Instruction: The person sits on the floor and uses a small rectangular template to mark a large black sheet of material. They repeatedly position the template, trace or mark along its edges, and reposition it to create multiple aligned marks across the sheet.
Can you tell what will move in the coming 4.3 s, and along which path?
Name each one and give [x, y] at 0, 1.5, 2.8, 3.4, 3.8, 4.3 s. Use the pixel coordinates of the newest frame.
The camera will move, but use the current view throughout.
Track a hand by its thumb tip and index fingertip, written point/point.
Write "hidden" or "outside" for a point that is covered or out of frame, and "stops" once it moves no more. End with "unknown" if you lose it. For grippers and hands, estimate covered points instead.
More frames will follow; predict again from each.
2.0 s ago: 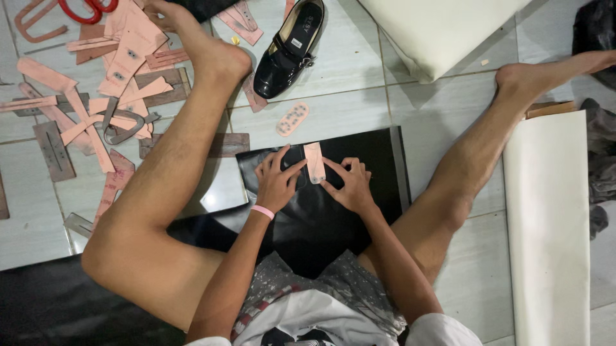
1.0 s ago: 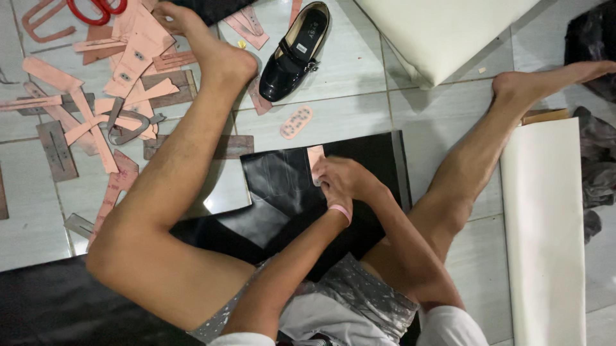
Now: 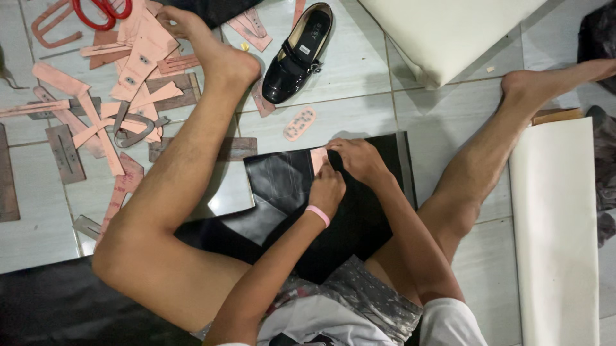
small thin marking pen: [326, 147] [329, 181] hidden hidden hidden hidden
left hand: [335, 179]/[330, 174] [314, 191]/[313, 173] [314, 182]/[318, 164] [315, 181]/[321, 166] [314, 180]/[320, 164] [324, 182]/[317, 163]
right hand: [339, 149]/[329, 146] [339, 183]/[332, 180] [333, 189]/[337, 164] stops

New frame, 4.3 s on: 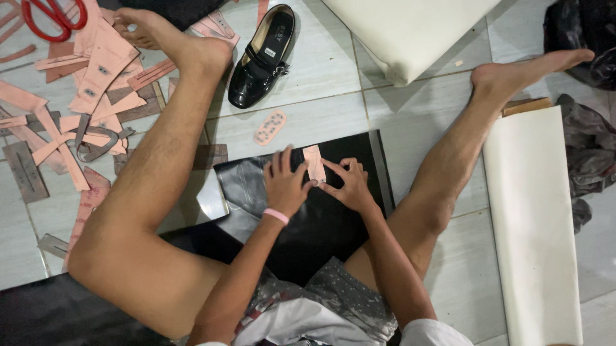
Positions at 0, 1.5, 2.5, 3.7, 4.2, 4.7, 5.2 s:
small thin marking pen: hidden [332, 148] [323, 180] hidden hidden hidden [367, 155]
left hand: [312, 185]/[304, 166] [335, 184]/[330, 169] [309, 184]/[307, 173] [325, 183]/[330, 161] [299, 174]/[314, 160] [300, 175]/[313, 161] [331, 175]/[325, 159]
right hand: [321, 189]/[324, 164] [345, 149]/[337, 147] [338, 186]/[330, 182] [332, 179]/[338, 156] [329, 180]/[332, 156] [328, 182]/[329, 157] [358, 147]/[362, 142]

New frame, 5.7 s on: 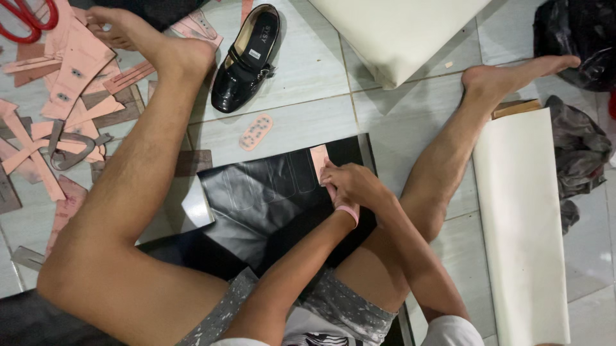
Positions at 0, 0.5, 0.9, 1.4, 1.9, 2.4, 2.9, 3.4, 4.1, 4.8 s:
small pink rectangular template: [321, 162] [323, 168] [327, 162] [322, 164] [323, 164] [331, 162] [334, 160] stops
small thin marking pen: [353, 154] [344, 150] [337, 148] [326, 186] [338, 179] hidden hidden hidden hidden hidden
left hand: [326, 182]/[329, 169] [339, 182]/[332, 167] [331, 176]/[331, 164] [323, 178]/[324, 162] [319, 176]/[319, 175] [330, 174]/[338, 156] [318, 177]/[326, 165] [318, 177]/[329, 164] [328, 177]/[327, 165] [341, 180]/[347, 166]
right hand: [332, 184]/[326, 183] [328, 169]/[326, 152] [351, 155]/[344, 151] [343, 195]/[333, 190] [349, 181]/[346, 178] [373, 157]/[369, 160] [344, 181]/[343, 154] [343, 182]/[343, 156] [344, 182]/[345, 156] [344, 176]/[340, 176]

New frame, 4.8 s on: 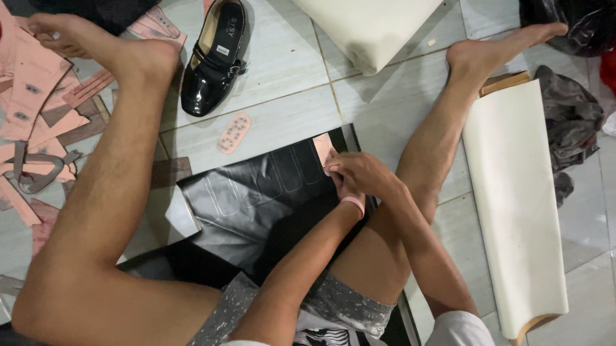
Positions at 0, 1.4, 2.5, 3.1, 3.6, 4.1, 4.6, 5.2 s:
small pink rectangular template: [325, 153] [319, 154] [321, 159] [329, 159] [285, 211] [300, 221] [361, 202] [485, 121]
small thin marking pen: hidden [322, 137] [330, 168] hidden hidden outside hidden hidden
left hand: [331, 171]/[336, 156] [333, 171]/[326, 165] [314, 173]/[312, 170] [326, 172]/[331, 150] [297, 236]/[295, 202] [245, 316]/[242, 306] outside [501, 148]/[516, 131]
right hand: [332, 168]/[329, 169] [340, 141]/[327, 136] [343, 172]/[335, 165] [356, 166]/[346, 165] [330, 189]/[332, 175] [300, 207]/[308, 180] [340, 183]/[352, 168] [412, 122]/[410, 118]

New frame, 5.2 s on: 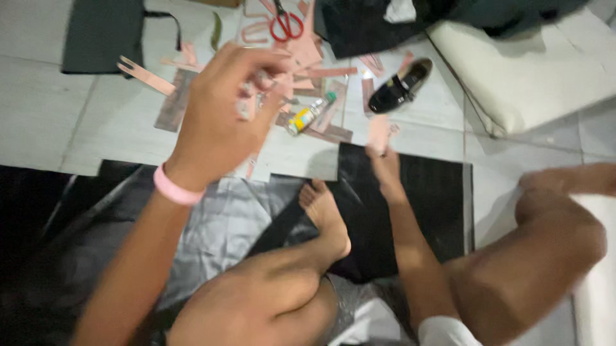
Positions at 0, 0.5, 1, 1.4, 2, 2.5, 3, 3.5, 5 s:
small pink rectangular template: [379, 134] [301, 76] stops
long pink forked template: [147, 77] [147, 77] [172, 58] [197, 156] [239, 144] [239, 144] [239, 144] [239, 144] [207, 175]
large grey slotted rectangular template: [175, 101] [175, 101] [175, 101] [175, 101] [175, 101] [175, 101] [175, 101] [175, 101] [102, 44]
left hand: [273, 103]/[270, 83] [163, 195]/[146, 185] [184, 247]/[164, 235] [200, 243]/[183, 229] [223, 236]/[203, 219] [58, 282]/[41, 266] [12, 17]/[6, 56] outside/[3, 30] [166, 162]/[169, 136]
right hand: [369, 149]/[372, 147] [290, 149]/[294, 131] [199, 97]/[210, 75] [213, 132]/[195, 114] [488, 232]/[513, 225] [240, 230]/[259, 213] [256, 211]/[266, 194] [231, 104]/[248, 103] [201, 168]/[214, 134]

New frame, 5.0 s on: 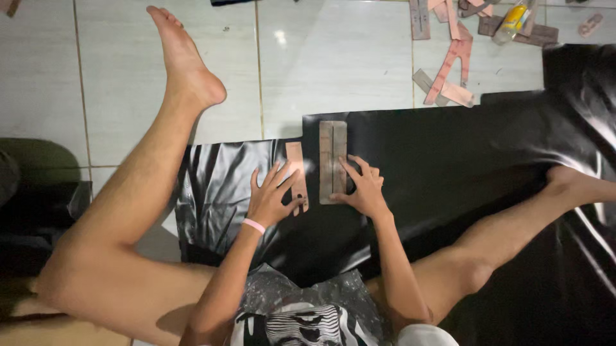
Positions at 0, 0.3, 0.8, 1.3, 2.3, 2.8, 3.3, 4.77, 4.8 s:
long pink forked template: [296, 176] [300, 176] [301, 176] [301, 171] [265, 158] [255, 147] [273, 153] [355, 181] [355, 181]
large grey slotted rectangular template: [333, 162] [328, 160] [324, 159] [325, 159] [323, 162] [306, 198] [310, 196] [383, 171] [399, 166]
small thin marking pen: [301, 200] [305, 200] [305, 198] [283, 194] [235, 185] [239, 166] hidden hidden hidden
left hand: [302, 201]/[298, 172] [306, 201]/[302, 172] [307, 200]/[302, 172] [306, 194]/[301, 165] [271, 185]/[276, 163] [252, 170]/[233, 148] [267, 168]/[268, 162] [376, 172]/[367, 155] [393, 170]/[381, 152]
right hand: [333, 200]/[341, 162] [330, 197]/[338, 157] [328, 197]/[336, 155] [327, 199]/[336, 157] [327, 200]/[334, 159] [308, 234]/[315, 197] [308, 233]/[318, 194] [393, 210]/[403, 192] [403, 208]/[416, 193]

